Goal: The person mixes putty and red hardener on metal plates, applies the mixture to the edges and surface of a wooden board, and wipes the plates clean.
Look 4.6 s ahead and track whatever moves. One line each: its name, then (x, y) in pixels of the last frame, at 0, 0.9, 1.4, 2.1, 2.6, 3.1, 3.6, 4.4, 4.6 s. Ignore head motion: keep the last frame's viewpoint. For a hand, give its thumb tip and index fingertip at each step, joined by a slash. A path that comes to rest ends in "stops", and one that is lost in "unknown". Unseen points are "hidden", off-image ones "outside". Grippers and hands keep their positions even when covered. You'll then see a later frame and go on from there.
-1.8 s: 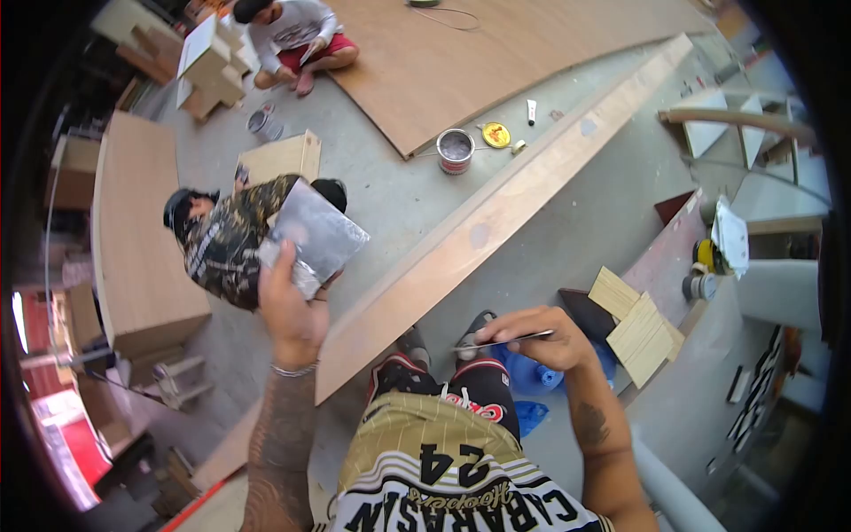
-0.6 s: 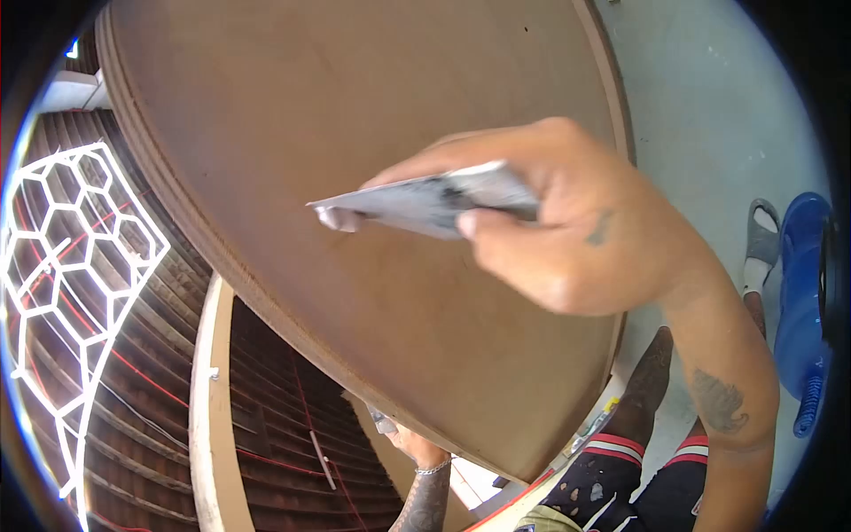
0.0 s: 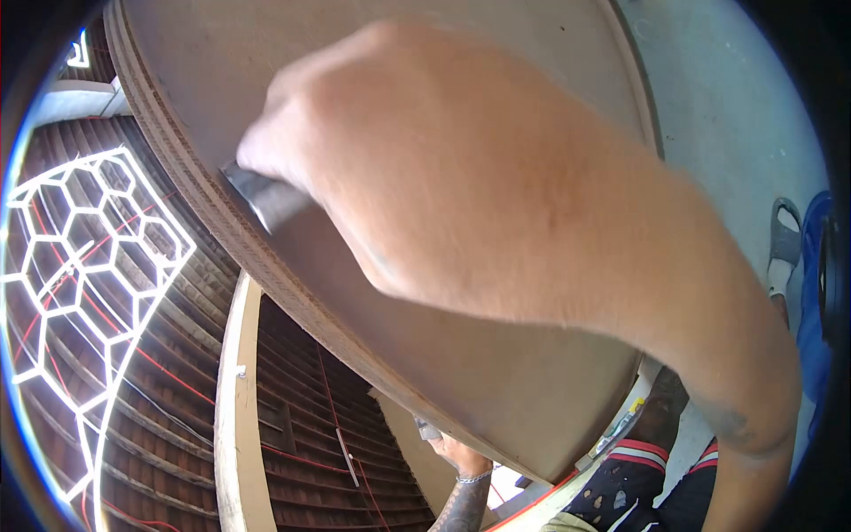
metal putty scraper plate: (266, 197) (288, 245) (439, 350) (503, 404) (544, 422) (223, 117) (340, 319) (528, 425) (535, 433)
left hand: (445, 420)/(435, 405) (441, 418)/(427, 404) (445, 413)/(431, 401) (477, 409)/(456, 398) (443, 411)/(436, 401) (452, 411)/(441, 401) (450, 412)/(443, 404) (429, 427)/(437, 402) (429, 428)/(436, 403)
right hand: (338, 161)/(303, 144) (319, 221)/(306, 194) (453, 396)/(433, 367) (506, 441)/(490, 423) (551, 444)/(531, 430) (349, 92)/(238, 57) (396, 278)/(329, 245) (527, 448)/(509, 436) (536, 454)/(518, 442)

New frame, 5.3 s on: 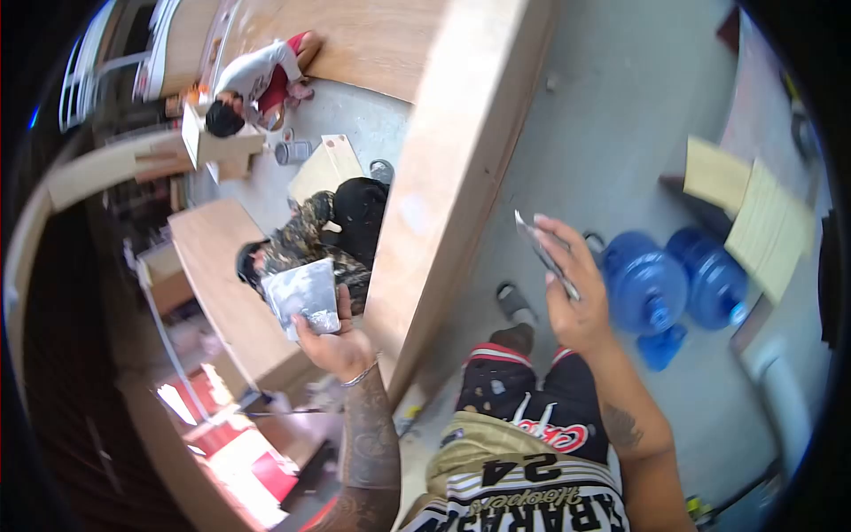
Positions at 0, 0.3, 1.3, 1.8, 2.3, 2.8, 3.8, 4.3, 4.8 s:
metal putty scraper plate: (302, 298) (327, 392) (263, 440) (312, 445) (297, 448) (279, 455) (310, 482) (327, 459) (328, 443)
metal putty scraper plate: (547, 255) (286, 383) (282, 420) (269, 431) (311, 440) (313, 406) (317, 404) (285, 434) (300, 415)
left hand: (296, 316)/(299, 292) (307, 390)/(315, 369) (263, 446)/(258, 429) (299, 441)/(300, 425) (291, 450)/(286, 433) (289, 464)/(277, 451) (306, 490)/(300, 475) (316, 463)/(319, 445) (328, 453)/(329, 440)
right hand: (556, 285)/(533, 237) (342, 420)/(276, 416) (282, 429)/(274, 407) (278, 444)/(265, 427) (315, 446)/(302, 433) (297, 405)/(305, 392) (327, 392)/(315, 414) (285, 418)/(275, 440) (314, 413)/(296, 432)

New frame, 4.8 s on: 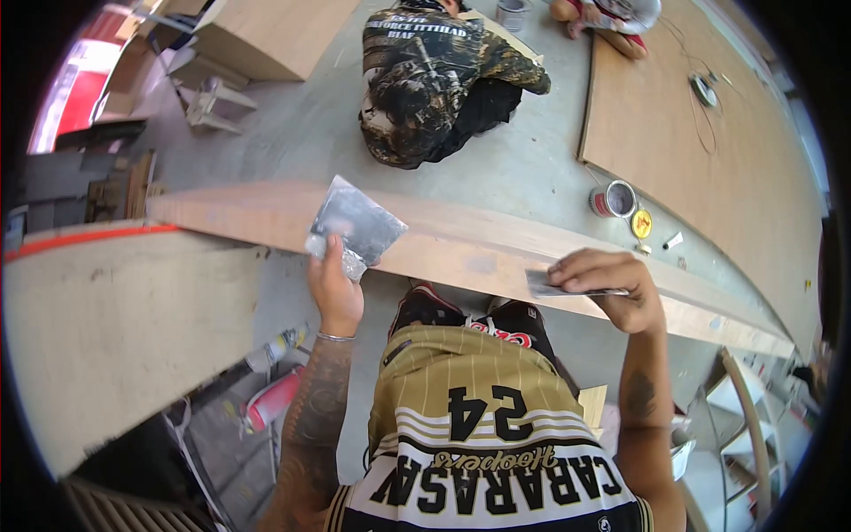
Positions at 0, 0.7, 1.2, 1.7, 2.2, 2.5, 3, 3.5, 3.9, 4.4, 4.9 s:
metal putty scraper plate: (355, 227) (386, 226) (392, 142) (400, 121) (424, 151) (425, 153) (423, 149) (424, 152) (428, 157) (421, 142) (423, 149)
metal putty scraper plate: (572, 285) (466, 357) (464, 365) (492, 307) (528, 268) (531, 258) (492, 234) (532, 258) (483, 234) (465, 246) (549, 260)
left hand: (339, 238)/(351, 223) (391, 228)/(402, 203) (392, 164)/(387, 167) (394, 142)/(374, 136) (419, 169)/(403, 161) (418, 166)/(406, 168) (421, 166)/(410, 152) (420, 167)/(410, 159) (425, 173)/(416, 159) (415, 157)/(410, 147) (415, 166)/(411, 152)
right hand: (587, 308)/(565, 295) (464, 369)/(473, 347) (459, 373)/(467, 360) (484, 316)/(498, 305) (514, 272)/(534, 267) (518, 259)/(539, 257) (472, 243)/(495, 237) (528, 260)/(537, 254) (464, 245)/(485, 235) (452, 257)/(469, 245) (538, 258)/(556, 257)

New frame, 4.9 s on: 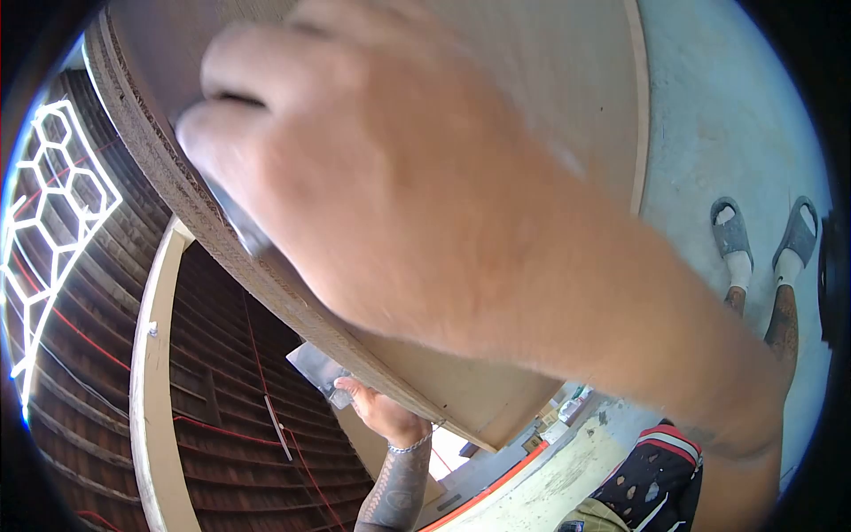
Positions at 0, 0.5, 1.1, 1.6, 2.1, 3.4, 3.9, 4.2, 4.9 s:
metal putty scraper plate: (323, 371) (323, 370) (325, 369) (333, 364) (344, 361) (340, 361) (352, 392) (393, 403) (410, 413)
metal putty scraper plate: (239, 219) (398, 296) (446, 358) hidden (176, 48) (499, 384) hidden (136, 440) (293, 352)
left hand: (339, 384)/(366, 350) (343, 380)/(368, 350) (346, 376)/(369, 346) (333, 386)/(367, 357) (341, 387)/(375, 357) (338, 386)/(360, 350) (355, 417)/(391, 380) (385, 428)/(416, 390) (413, 429)/(415, 408)
right hand: (304, 212)/(254, 143) (394, 379)/(363, 326) (453, 411)/(425, 379) unknown

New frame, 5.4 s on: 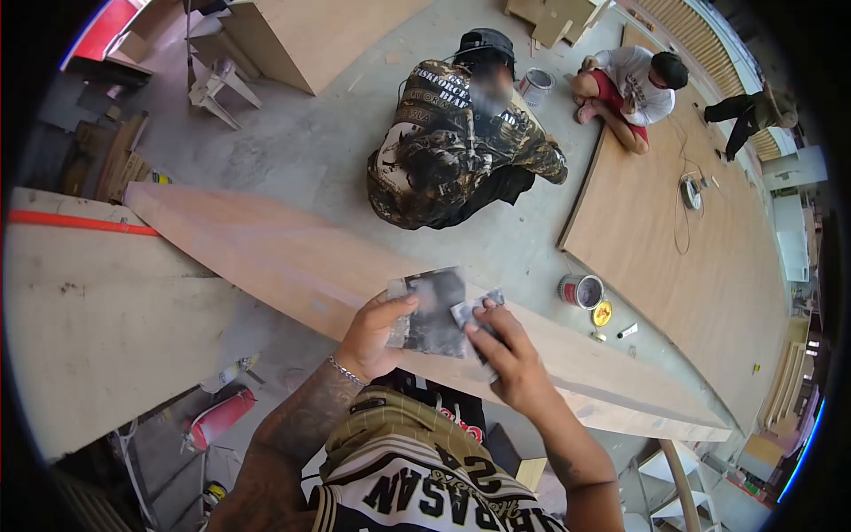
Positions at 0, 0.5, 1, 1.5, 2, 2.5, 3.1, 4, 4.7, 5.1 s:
metal putty scraper plate: (428, 313) (475, 355) (473, 364) (395, 367) (388, 403) (336, 398) (387, 371) (559, 361) (557, 349) (559, 358)
metal putty scraper plate: (479, 317) (544, 358) (521, 397) (477, 383) (479, 403) (432, 388) (447, 374) (541, 448) (535, 431) (547, 429)
left hand: (418, 296)/(443, 285) (445, 351)/(451, 325) (437, 369)/(449, 344) (373, 386)/(366, 358) (374, 400)/(387, 380) (317, 396)/(328, 377) (383, 375)/(396, 353) (559, 370)/(565, 351) (557, 361)/(557, 338) (560, 369)/(560, 350)
right hand: (492, 356)/(474, 328) (555, 374)/(543, 346) (516, 369)/(498, 362) (488, 381)/(496, 364) (488, 409)/(484, 403) (464, 401)/(425, 392) (464, 377)/(460, 365) (532, 452)/(547, 448) (515, 435)/(542, 435) (529, 431)/(551, 435)

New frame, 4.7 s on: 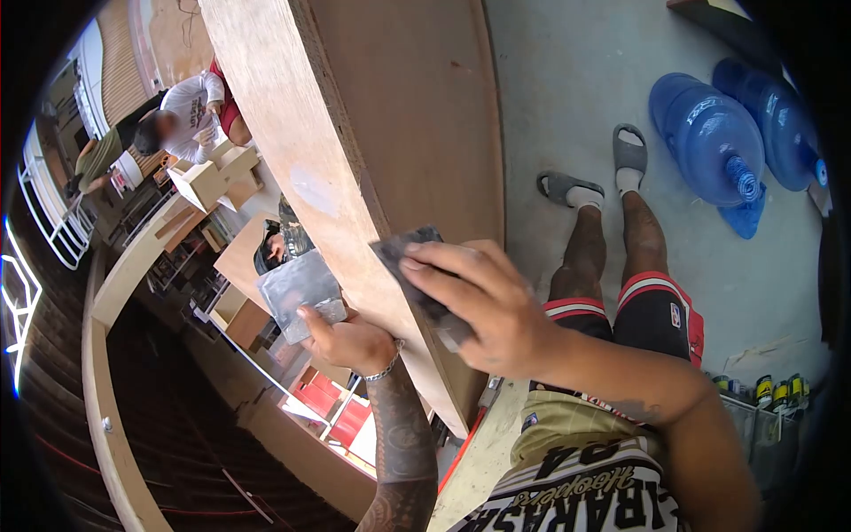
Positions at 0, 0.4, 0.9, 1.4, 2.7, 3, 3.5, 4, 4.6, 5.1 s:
metal putty scraper plate: (302, 294) (301, 295) (301, 294) (304, 295) (310, 355) (360, 421) (265, 390) (228, 414) (56, 267) (69, 115)
metal putty scraper plate: (419, 277) (419, 206) (425, 230) (437, 185) (466, 301) (365, 410) (261, 401) (170, 359) hidden hidden
left hand: (301, 308)/(297, 295) (300, 309)/(297, 295) (301, 306)/(299, 295) (303, 308)/(296, 294) (301, 376)/(293, 345) (345, 425)/(345, 390) (273, 405)/(268, 378) (218, 415)/(205, 383) (63, 307)/(69, 262) (50, 149)/(70, 123)
right hand: (456, 307)/(416, 259) (469, 226)/(420, 203) (453, 257)/(417, 222) (464, 222)/(428, 210) (519, 325)/(467, 313) (439, 464)/(368, 454) (240, 418)/(237, 382) (144, 377)/(142, 336) unknown

